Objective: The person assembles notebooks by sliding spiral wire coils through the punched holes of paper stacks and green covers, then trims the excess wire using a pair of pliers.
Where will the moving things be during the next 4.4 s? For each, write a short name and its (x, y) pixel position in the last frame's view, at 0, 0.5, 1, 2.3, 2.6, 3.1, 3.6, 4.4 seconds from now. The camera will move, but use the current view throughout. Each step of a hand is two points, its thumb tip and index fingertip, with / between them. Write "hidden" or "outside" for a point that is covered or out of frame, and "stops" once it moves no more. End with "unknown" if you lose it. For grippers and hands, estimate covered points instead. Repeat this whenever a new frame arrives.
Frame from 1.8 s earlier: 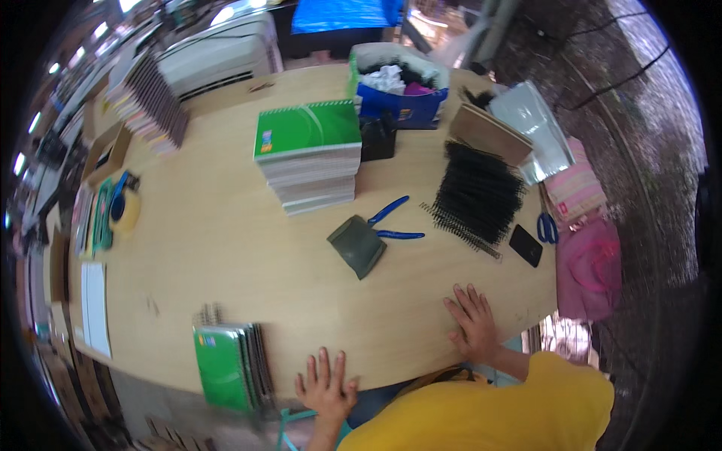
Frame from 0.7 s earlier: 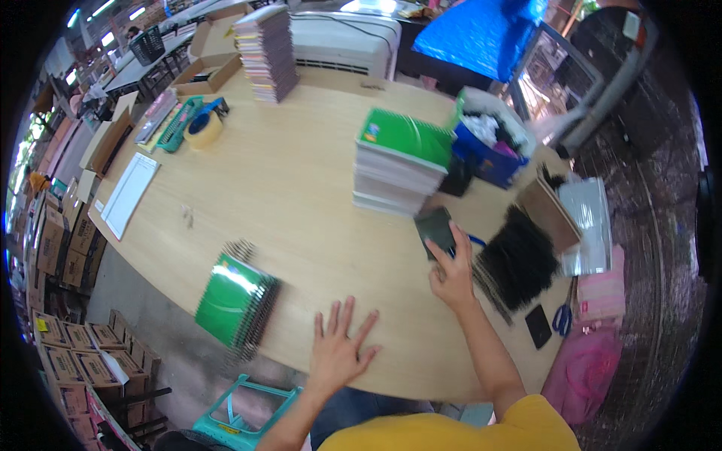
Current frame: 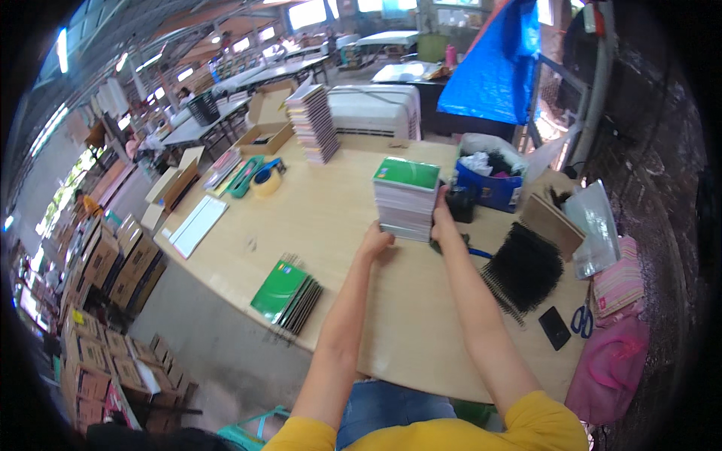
tall stack of green-covered unbound notebooks: (406, 200) (408, 218) stops
green-covered notebook: (407, 174) (418, 182) (382, 176) (428, 330) (429, 327) (417, 327) (424, 334) (424, 331)
black spiral wire coil: hidden hidden hidden (473, 325) (473, 354) hidden hidden hidden
black spiral wire coil: hidden hidden hidden hidden hidden (509, 297) (484, 333) (483, 341)
left hand: (390, 238)/(390, 227) (370, 222)/(369, 214) (360, 171)/(351, 171) (431, 331)/(421, 324) (432, 326)/(423, 320) (422, 329)/(410, 324) (426, 334)/(416, 329) (427, 332)/(416, 326)
right hand: (446, 185)/(418, 195) (480, 185)/(458, 192) (500, 276)/(495, 256) (478, 332)/(476, 324) (475, 334)/(479, 322) (518, 306)/(524, 295) (475, 334)/(470, 328) (470, 340)/(467, 333)

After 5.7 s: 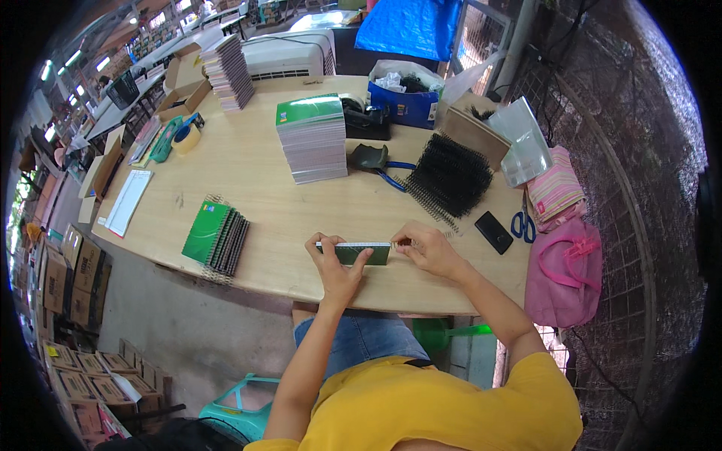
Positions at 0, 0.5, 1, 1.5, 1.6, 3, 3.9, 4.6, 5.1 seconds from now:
dark green curved rubber pad: (369, 158) (369, 158) (369, 158) (369, 158) (367, 162) (389, 251) (385, 238) (411, 240) (411, 240)
blue-handled pliers: (393, 173) (393, 173) (393, 173) (393, 173) (393, 173) (393, 173) (393, 173) (392, 131) (341, 213)
green-covered notebook: (355, 253) (355, 254) (355, 253) (355, 257) (354, 258) (378, 263) (379, 265) (361, 260) (358, 264)
black spiral wire coil: (413, 244) (412, 248) (408, 247) (419, 253) (417, 250) (422, 271) (387, 261) (366, 246) (360, 250)
left hand: (369, 250)/(340, 240) (370, 253)/(340, 242) (370, 254)/(340, 244) (372, 260)/(344, 250) (369, 261)/(342, 251) (387, 267)/(356, 249) (350, 258)/(344, 244) (337, 251)/(324, 224) (335, 252)/(307, 220)
right hand: (401, 247)/(397, 241) (390, 253)/(393, 244) (384, 257)/(382, 244) (389, 162)/(357, 138) (387, 166)/(355, 142) (400, 248)/(386, 242) (383, 256)/(378, 251) (393, 134)/(391, 119) (364, 227)/(352, 215)

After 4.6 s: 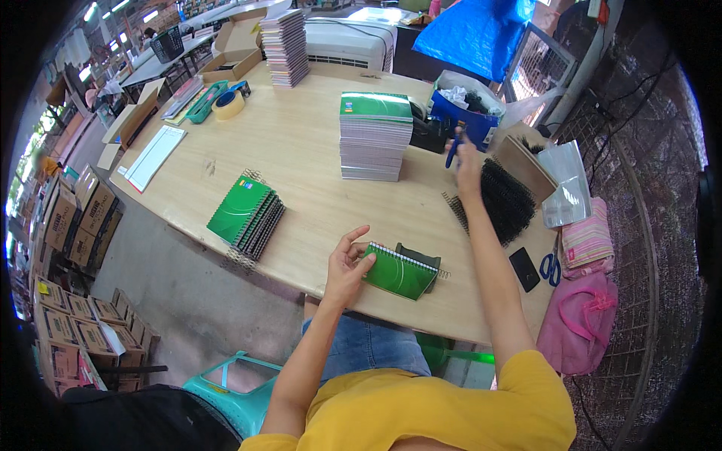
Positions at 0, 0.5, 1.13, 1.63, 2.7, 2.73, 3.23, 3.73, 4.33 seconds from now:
blue-handled pliers: (455, 148) (411, 233) (397, 272) (465, 254) (489, 274) stops
green-covered notebook: (399, 273) (398, 277) (392, 280) (235, 204) stops
green-covered notebook: (376, 106) (376, 106) (376, 106) (376, 106) (366, 119) (370, 141) (391, 261) (397, 272) (385, 249)
black spiral wire coil: (408, 260) (409, 265) (403, 267) (219, 188) (224, 197) stops
black spiral wire coil: hidden hidden hidden hidden (467, 217) (466, 217) (444, 229) stops
left hand: (375, 257)/(365, 227) (375, 259)/(350, 220) (374, 261)/(351, 225) (211, 216)/(204, 199) (336, 115)/(323, 74) (336, 140)/(329, 98) (366, 253)/(358, 233) (382, 282)/(369, 253) (375, 253)/(381, 234)
right hand: (451, 149)/(451, 134) (413, 242)/(406, 227) (414, 262)/(413, 249) (467, 254)/(473, 242) (467, 233)/(472, 221) (461, 226)/(465, 215) (427, 229)/(428, 221) (412, 263)/(402, 240) (402, 251)/(408, 235)

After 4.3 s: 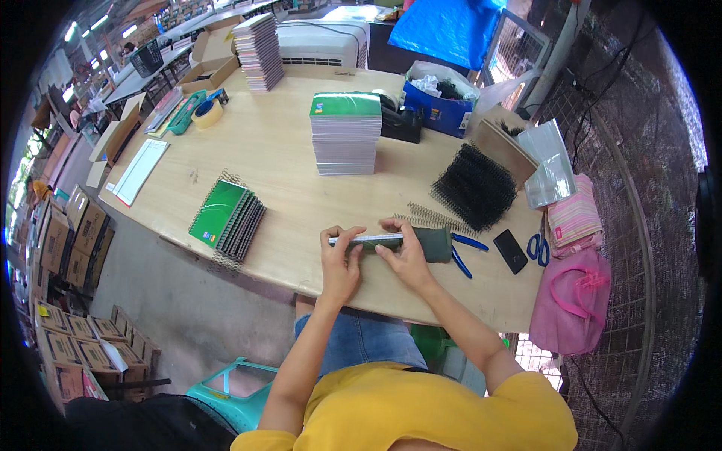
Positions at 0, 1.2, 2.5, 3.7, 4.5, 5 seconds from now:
dark green curved rubber pad: (432, 245) (432, 245) (404, 183) (411, 243) (381, 235) (381, 235)
green-covered notebook: (367, 242) (372, 251) (368, 251) (388, 262) (383, 261) (383, 267)
black spiral wire coil: (424, 222) (434, 241) (427, 246) (413, 269) (396, 255) (394, 254)
left hand: (356, 247)/(360, 228) (374, 252)/(361, 244) (375, 256)/(356, 244) (394, 263)/(368, 240) (360, 252)/(350, 227) (359, 253)/(335, 215)
right hand: (383, 244)/(389, 228) (417, 247)/(416, 239) (394, 194)/(409, 182) (406, 244)/(399, 244) (395, 232)/(391, 218) (455, 267)/(470, 246)

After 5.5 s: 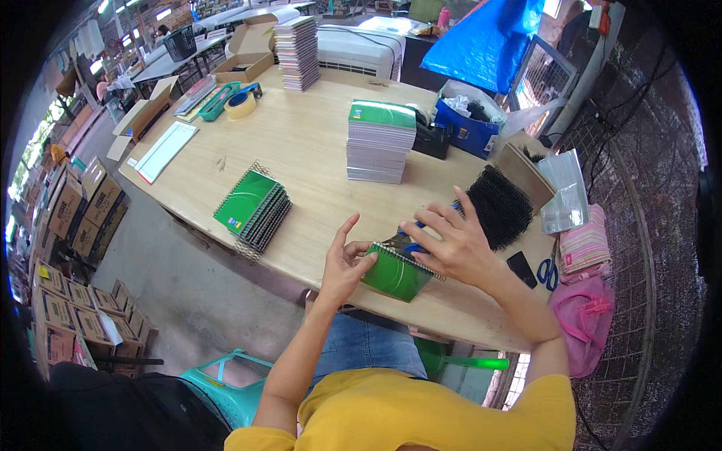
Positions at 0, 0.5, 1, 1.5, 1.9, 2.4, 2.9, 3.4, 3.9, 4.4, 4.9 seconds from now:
dark green curved rubber pad: (404, 241) (404, 241) (404, 241) (404, 241) (380, 248) (391, 220) (391, 220) (391, 220) (391, 220) (373, 219) (421, 253)
blue-handled pliers: (413, 240) (390, 239) (462, 249) (458, 274) (481, 265) stops
green-covered notebook: (396, 273) (387, 263) (246, 203) (253, 204) (246, 199) stops
green-covered notebook: (381, 114) (381, 114) (381, 114) (381, 114) (381, 114) (389, 158) (400, 257) (395, 255) (394, 257) (362, 261) (386, 262)
black spiral wire coil: (408, 260) (390, 246) (247, 205) (260, 212) stops
black spiral wire coil: (453, 233) (453, 233) (453, 233) (453, 233) (453, 233) (468, 236) (460, 247) (461, 250) (455, 256) (417, 255) (432, 269)
left hand: (376, 257)/(355, 216) (359, 248)/(344, 217) (260, 157)/(264, 164) (274, 184)/(285, 180) (337, 116)/(333, 106) (355, 146)/(350, 102) (380, 255)/(386, 246) (378, 251)/(384, 243) (378, 253)/(384, 245) (352, 259)/(354, 251) (389, 261)/(369, 245)
right hand: (420, 253)/(410, 226) (423, 242)/(423, 223) (468, 258)/(472, 239) (463, 285)/(469, 264) (395, 288)/(395, 257) (450, 234)/(454, 225) (443, 252)/(439, 246) (434, 257)/(434, 248) (422, 259)/(425, 247) (364, 233)/(382, 212) (434, 251)/(419, 247)

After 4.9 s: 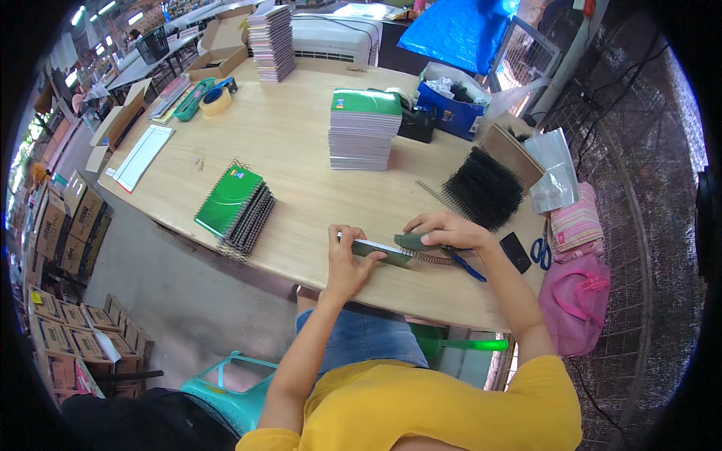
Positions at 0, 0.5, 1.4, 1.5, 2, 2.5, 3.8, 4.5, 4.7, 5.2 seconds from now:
dark green curved rubber pad: (416, 241) (438, 233) (407, 234) (410, 235) (386, 226) (378, 203) stops
blue-handled pliers: (463, 259) (463, 259) (463, 259) (463, 259) (463, 259) (481, 248) (455, 244) (468, 245) stops
green-covered notebook: (378, 251) (386, 249) (397, 251) (397, 254) (393, 252) (392, 257) (230, 195) stops
green-covered notebook: (365, 101) (365, 101) (365, 101) (365, 101) (365, 101) (365, 101) (365, 101) (370, 102) (345, 87) (381, 236)
black spiral wire coil: (432, 258) (453, 272) (435, 261) (429, 259) (410, 247) (406, 243) (220, 177) stops
black spiral wire coil: (441, 200) (441, 200) (441, 200) (441, 200) (441, 200) (441, 200) (441, 200) (441, 200) (437, 197) (442, 214)
left hand: (381, 251)/(360, 236) (389, 251)/(369, 236) (397, 255)/(374, 235) (396, 253)/(375, 232) (365, 239)/(356, 218) (366, 241)/(344, 204) (202, 210)/(196, 194) (345, 97)/(330, 98) (325, 85)/(317, 74) (355, 245)/(365, 223)
right hand: (428, 238)/(411, 234) (432, 239)/(415, 240) (412, 234)/(401, 234) (408, 236)/(401, 230) (395, 227)/(384, 212) (462, 254)/(470, 234) (451, 253)/(459, 238) (409, 225)/(408, 194) (432, 209)/(435, 192) (426, 211)/(422, 201)

